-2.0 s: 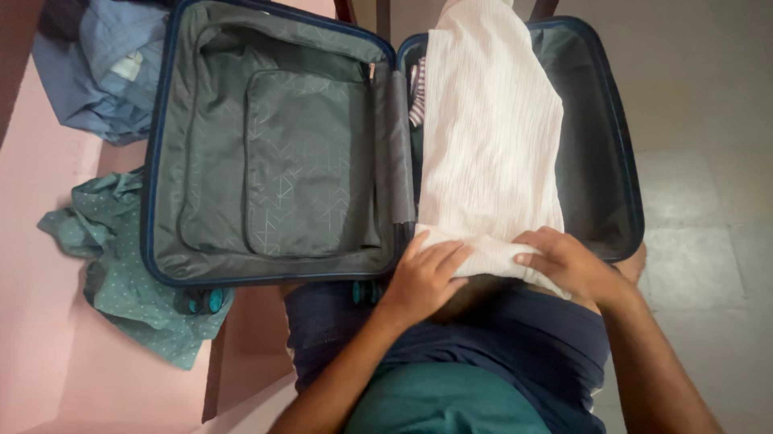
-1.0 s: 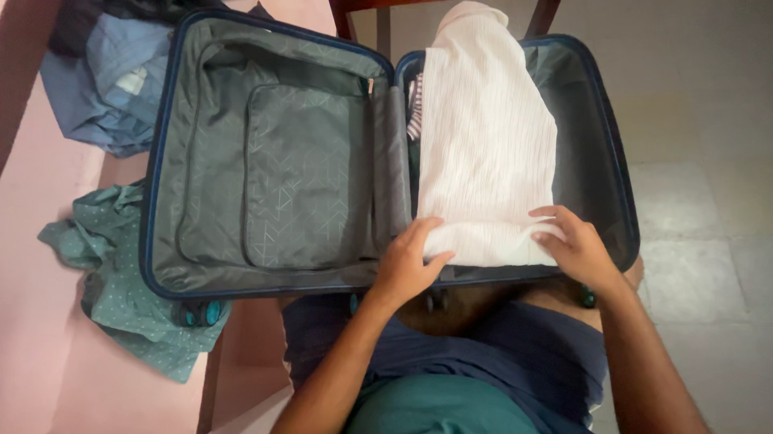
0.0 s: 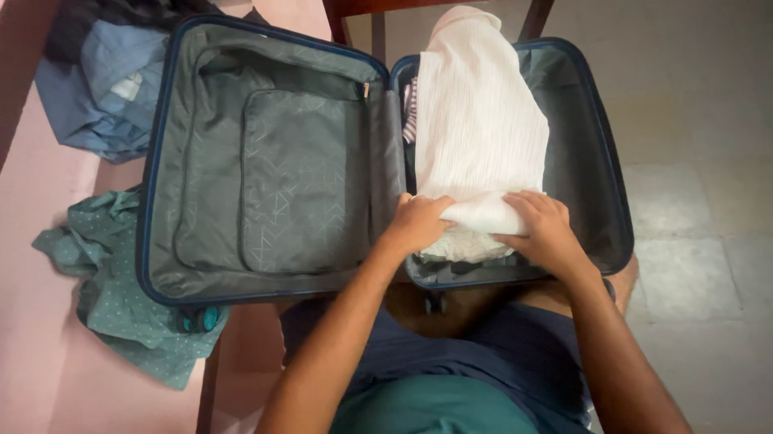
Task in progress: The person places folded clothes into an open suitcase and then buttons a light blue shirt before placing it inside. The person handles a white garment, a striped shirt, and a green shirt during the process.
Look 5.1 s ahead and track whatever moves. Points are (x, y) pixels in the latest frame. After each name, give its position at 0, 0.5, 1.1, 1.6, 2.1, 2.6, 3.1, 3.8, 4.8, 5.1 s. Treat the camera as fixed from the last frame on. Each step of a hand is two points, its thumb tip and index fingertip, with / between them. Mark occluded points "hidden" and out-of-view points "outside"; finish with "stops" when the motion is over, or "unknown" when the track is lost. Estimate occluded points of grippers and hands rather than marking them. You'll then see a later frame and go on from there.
left hand: (455, 223)/(454, 208) (440, 219)/(433, 190) (435, 203)/(422, 173) (417, 217)/(433, 186) (423, 195)/(423, 174) (484, 265)/(483, 231) (471, 262)/(480, 223) (482, 241)/(478, 217) (451, 184)/(445, 148) (452, 151)/(447, 138)
right hand: (500, 238)/(507, 200) (529, 211)/(536, 187) (514, 200)/(552, 179) (493, 231)/(497, 190) (487, 214)/(477, 174) (493, 198)/(479, 157) (489, 220)/(467, 188) (494, 217)/(479, 182) (481, 151)/(489, 133) (469, 173)/(476, 138)

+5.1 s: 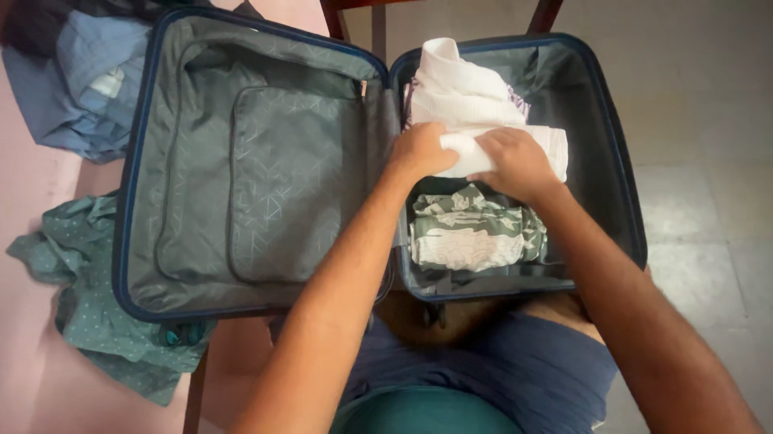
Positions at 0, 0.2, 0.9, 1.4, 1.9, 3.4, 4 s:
white textured shirt: (477, 121) (472, 111) (485, 97) (482, 91) (481, 93) (505, 174) (572, 147)
left hand: (452, 155)/(447, 141) (443, 136)/(425, 110) (438, 128)/(441, 105) (460, 180)/(450, 163) (460, 203)/(450, 181) (468, 161)/(486, 143) (487, 193)/(462, 144)
right hand: (470, 178)/(477, 142) (471, 152)/(480, 123) (460, 141)/(452, 101) (446, 141)/(450, 92) (457, 136)/(444, 81) (527, 175)/(516, 128) (566, 124)/(609, 105)

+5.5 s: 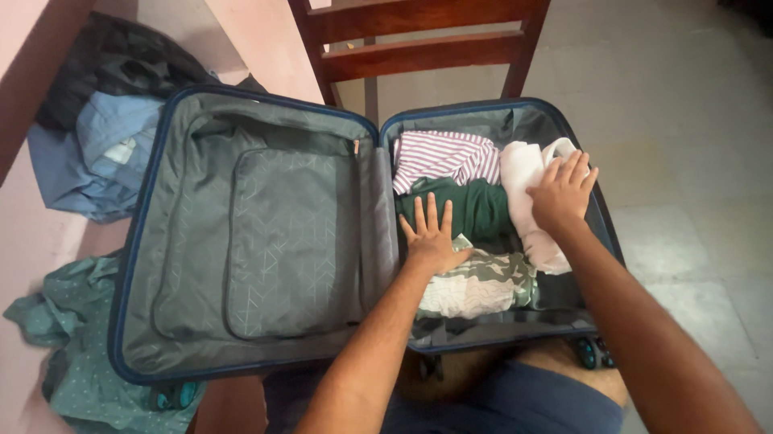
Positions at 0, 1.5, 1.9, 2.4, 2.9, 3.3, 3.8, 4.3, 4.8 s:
light blue-green dotted button shirt: (85, 350) (85, 350) (85, 350) (105, 369) (114, 338) (84, 296) (46, 250) (127, 265) (202, 257)
left hand: (473, 253)/(446, 199) (469, 255)/(447, 199) (311, 152)/(310, 153) (98, 244)/(55, 266) (105, 294)/(93, 305) (73, 267)/(49, 268) (38, 239)/(29, 246) (296, 246)/(296, 246) (330, 297)/(327, 263)
right hand: (527, 187)/(560, 155) (503, 205)/(527, 168) (473, 268)/(481, 236) stops

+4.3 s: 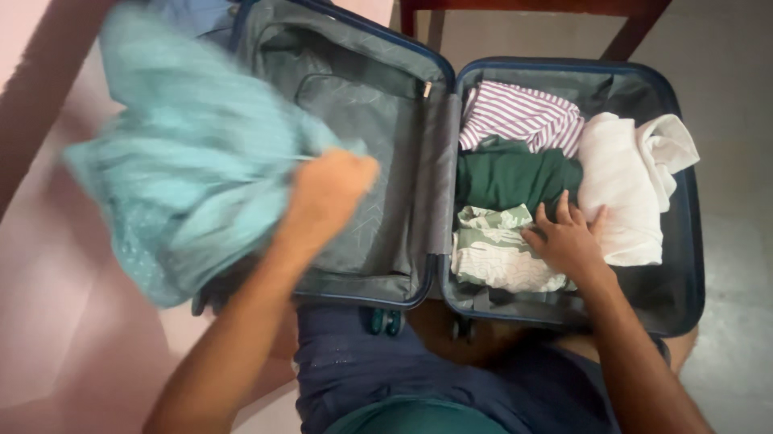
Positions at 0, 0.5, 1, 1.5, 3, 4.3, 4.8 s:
light blue-green dotted button shirt: (193, 169) (266, 174) (295, 210) (303, 223) (433, 199) (482, 162) (483, 176)
left hand: (351, 183)/(351, 183) (381, 240)/(383, 205) (318, 206)/(268, 164) (354, 241)/(347, 233) (409, 185)/(427, 178) (473, 169)/(495, 168) (491, 185)/(510, 180)
right hand: (525, 234)/(540, 207) (523, 235)/(538, 208) (522, 237)/(536, 210) (522, 237)/(536, 210) (589, 234)/(602, 223) (489, 222)/(503, 210) outside

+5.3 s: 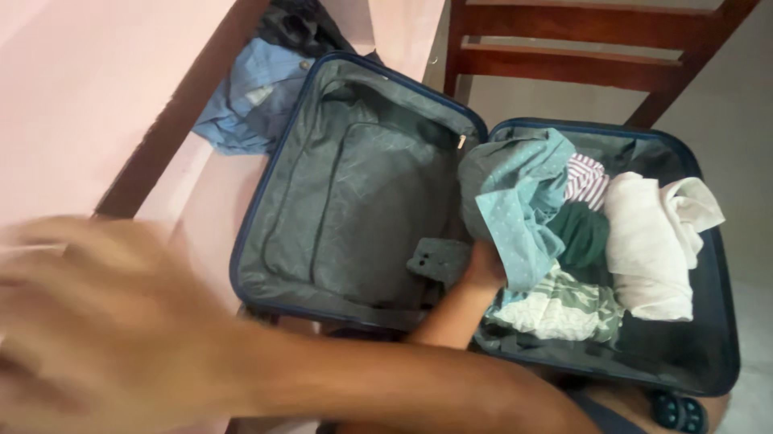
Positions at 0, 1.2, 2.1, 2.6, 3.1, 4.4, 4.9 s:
light blue-green dotted button shirt: (513, 205) (566, 176) (611, 203) (634, 210) (612, 182) (543, 227) (510, 259)
left hand: (521, 222)/(536, 212) (452, 149)/(429, 100) (529, 182)/(527, 161) (477, 139)/(498, 116) (467, 37)/outside (401, 229)/(405, 229) (402, 308)/(374, 271)
right hand: (61, 368)/(61, 328) (708, 156)/(687, 157) outside outside outside (690, 333)/(698, 331) (626, 339)/(673, 334)

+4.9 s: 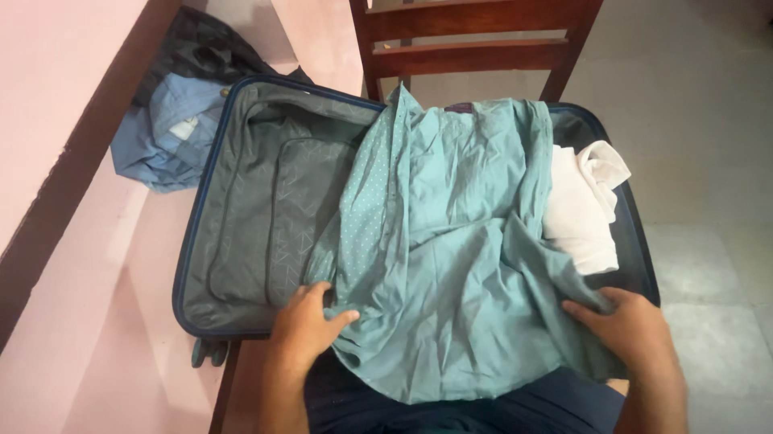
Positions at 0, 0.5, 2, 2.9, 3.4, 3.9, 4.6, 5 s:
light blue-green dotted button shirt: (453, 247) (448, 226) (444, 222) (456, 216) (458, 223) (452, 216) stops
left hand: (357, 309)/(326, 278) (403, 303)/(374, 282) (354, 216)/(327, 203) (399, 278)/(382, 273) (360, 234)/(359, 254) (447, 329)/(456, 314) (437, 283)/(427, 279) (423, 268)/(424, 256)
right hand: (564, 305)/(604, 293) (538, 287)/(559, 289) (543, 266)/(562, 260) (574, 291)/(586, 294) (586, 304)/(606, 297) (503, 300)/(503, 274) (509, 294)/(519, 288) (521, 285)/(526, 289)

